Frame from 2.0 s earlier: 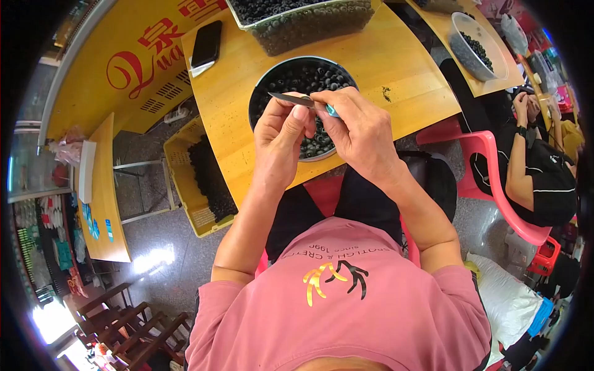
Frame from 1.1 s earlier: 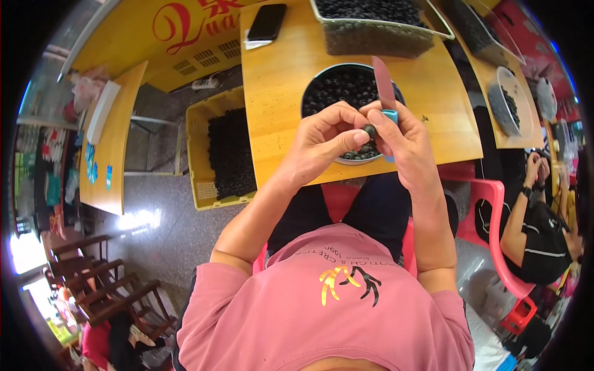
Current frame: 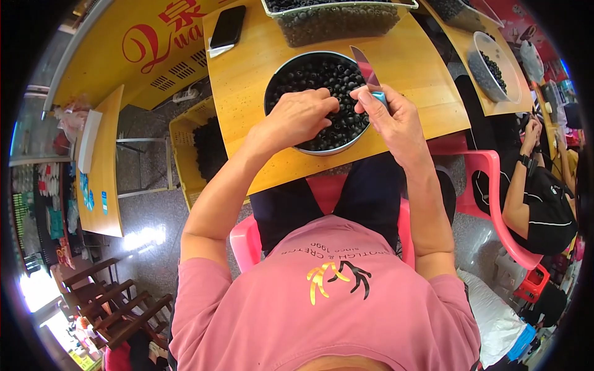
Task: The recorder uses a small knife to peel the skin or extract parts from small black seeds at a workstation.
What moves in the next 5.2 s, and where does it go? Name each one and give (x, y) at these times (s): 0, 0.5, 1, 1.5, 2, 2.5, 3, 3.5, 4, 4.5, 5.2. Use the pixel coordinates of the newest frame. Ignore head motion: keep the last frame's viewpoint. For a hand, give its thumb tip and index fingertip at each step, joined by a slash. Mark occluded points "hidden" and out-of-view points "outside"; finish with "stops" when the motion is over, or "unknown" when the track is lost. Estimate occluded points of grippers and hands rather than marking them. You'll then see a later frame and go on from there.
small knife with blue handle: (375, 89) (374, 88) (359, 88) (361, 89) (357, 88) (335, 105) (333, 103) (342, 91) (343, 90) (337, 108) (337, 106)
left hand: (330, 119)/(331, 109) (326, 110)/(325, 99) (330, 111)/(329, 82) (330, 112)/(324, 96) (327, 111)/(324, 101) (320, 105)/(318, 94) (317, 108)/(316, 97) (317, 108)/(315, 99) (319, 108)/(319, 99) stops
right hand: (365, 94)/(355, 92) (360, 92)/(353, 90) (339, 99)/(335, 96) (342, 95)/(341, 95) (341, 94)/(336, 97) (340, 110)/(339, 97) (343, 105)/(340, 92) (328, 98)/(325, 99) (332, 96)/(329, 95) (341, 109)/(341, 98) (343, 110)/(342, 96)

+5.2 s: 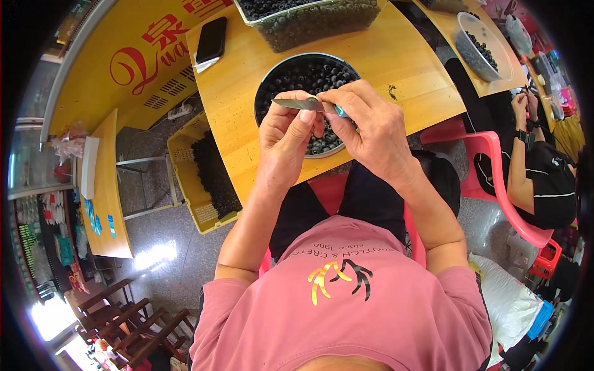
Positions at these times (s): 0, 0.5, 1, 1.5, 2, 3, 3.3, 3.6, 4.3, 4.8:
small knife with blue handle: (327, 108) (327, 98) (325, 106) (326, 113) (332, 97) (359, 91) (351, 88) (353, 89) (352, 91) (343, 91)
small black seed: (312, 102) (310, 107) (308, 109) (309, 105) (300, 138) hidden hidden hidden hidden hidden
left hand: (308, 110)/(309, 99) (309, 113)/(310, 105) (306, 115)/(307, 106) (305, 113)/(308, 102) (290, 138)/(293, 127) (306, 104)/(305, 91) (324, 115)/(320, 96) (329, 116)/(321, 98) (325, 114)/(318, 103) (313, 111)/(312, 100)
right hand: (333, 111)/(330, 97) (325, 109)/(327, 95) (325, 111)/(327, 100) (332, 114)/(329, 101) (339, 101)/(336, 89) (361, 99)/(361, 89) (338, 99)/(333, 98) (335, 98)/(327, 93) stops

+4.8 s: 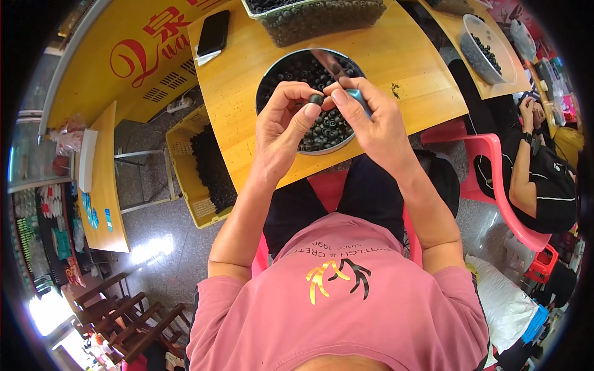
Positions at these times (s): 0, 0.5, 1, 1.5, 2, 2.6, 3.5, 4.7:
small knife with blue handle: (348, 87) (334, 103) (337, 91) (331, 89) (364, 84) (364, 89) (366, 83) (334, 100)
small black seed: (316, 99) (316, 96) (308, 117) (311, 113) hidden hidden hidden hidden
small black seed: hidden hidden hidden hidden hidden hidden (332, 94) (316, 94)
left hand: (317, 107)/(316, 96) (316, 103)/(313, 93) (306, 120)/(308, 111) (307, 118)/(306, 107) (207, 120)/(199, 110) (302, 105)/(302, 99) (326, 100)/(325, 86) (314, 100)/(314, 91)
right hand: (337, 95)/(334, 92) (338, 104)/(337, 93) (342, 99)/(343, 84) (320, 100)/(318, 98) (355, 91)/(352, 89) (357, 96)/(353, 92) (344, 91)/(340, 85) (337, 105)/(339, 94)

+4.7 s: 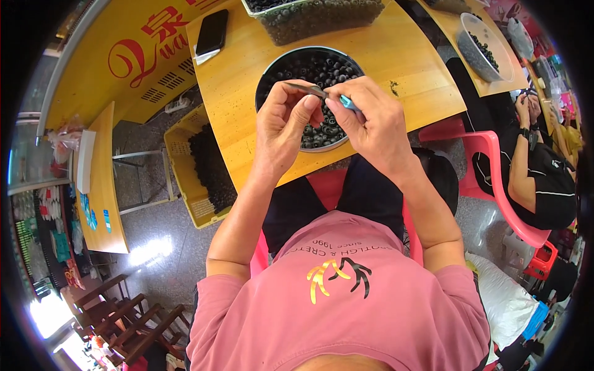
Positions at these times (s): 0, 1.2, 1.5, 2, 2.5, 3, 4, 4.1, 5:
small knife with blue handle: (334, 97) (339, 89) (347, 81) (362, 81) (360, 85) (360, 85) (355, 80) (355, 80) (335, 86)
small black seed: (316, 91) (316, 101) (272, 103) hidden hidden hidden hidden hidden hidden
left hand: (314, 97)/(313, 88) (317, 107)/(319, 98) (265, 112)/(263, 100) (275, 111)/(274, 103) (307, 104)/(307, 102) (312, 107)/(316, 96) (322, 99)/(323, 88) (321, 99)/(323, 88) (315, 94)/(314, 85)
right hand: (337, 102)/(338, 91) (325, 100)/(325, 102) (335, 88)/(330, 92) (353, 87)/(348, 86) (352, 92)/(347, 90) (352, 91)/(348, 88) (337, 86)/(332, 87) (337, 86)/(332, 87) (332, 93)/(334, 87)

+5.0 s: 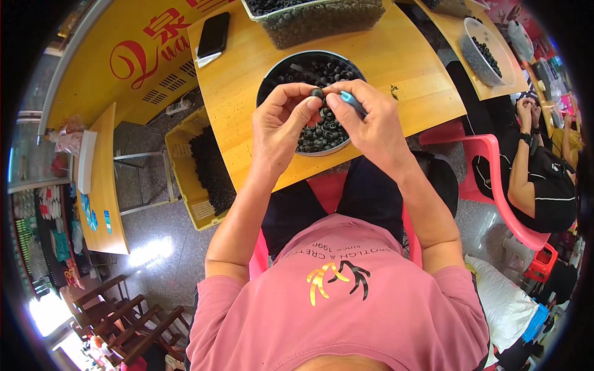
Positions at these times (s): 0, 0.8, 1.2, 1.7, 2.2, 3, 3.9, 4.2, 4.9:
small knife with blue handle: (336, 91) (339, 92) (334, 93) (366, 79) (372, 89) (363, 88) (357, 86) stops
small black seed: (317, 95) (326, 122) (313, 111) hidden hidden hidden hidden hidden hidden
left hand: (315, 99)/(315, 90) (319, 123)/(321, 115) (311, 116)/(313, 108) (201, 123)/(190, 110) (318, 112)/(308, 109) (323, 114)/(326, 102) (328, 108)/(323, 93) (328, 107)/(321, 95) (322, 107)/(321, 96)
right hand: (333, 98)/(334, 92) (344, 94)/(343, 84) (321, 104)/(315, 105) (355, 84)/(347, 86) (364, 94)/(357, 95) (353, 96)/(346, 95) (341, 90)/(334, 95) (336, 95)/(328, 101) (337, 92)/(332, 92)

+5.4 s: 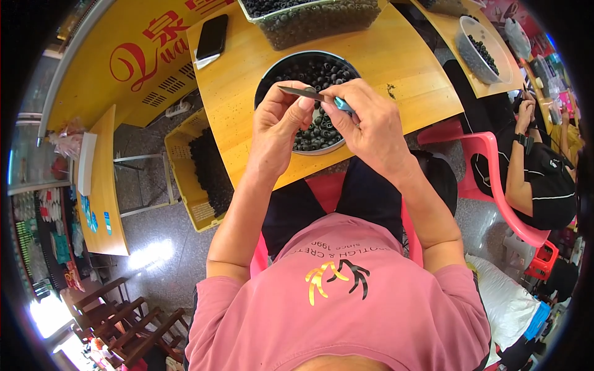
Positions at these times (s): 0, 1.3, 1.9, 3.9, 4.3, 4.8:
small knife with blue handle: (329, 100) (328, 90) (322, 106) (388, 113) (401, 136) (398, 139)
small black seed: (310, 92) (311, 111) (306, 102) (176, 152) (186, 158) hidden
left hand: (308, 98)/(307, 90) (307, 116)/(309, 107) (302, 112)/(303, 99) (180, 150)/(177, 148) (189, 157)/(182, 157) (211, 148)/(200, 141)
right hand: (330, 104)/(333, 92) (316, 102)/(314, 102) (327, 110)/(324, 95) (375, 120)/(369, 113) (399, 125)/(390, 130) (397, 127)/(388, 128)

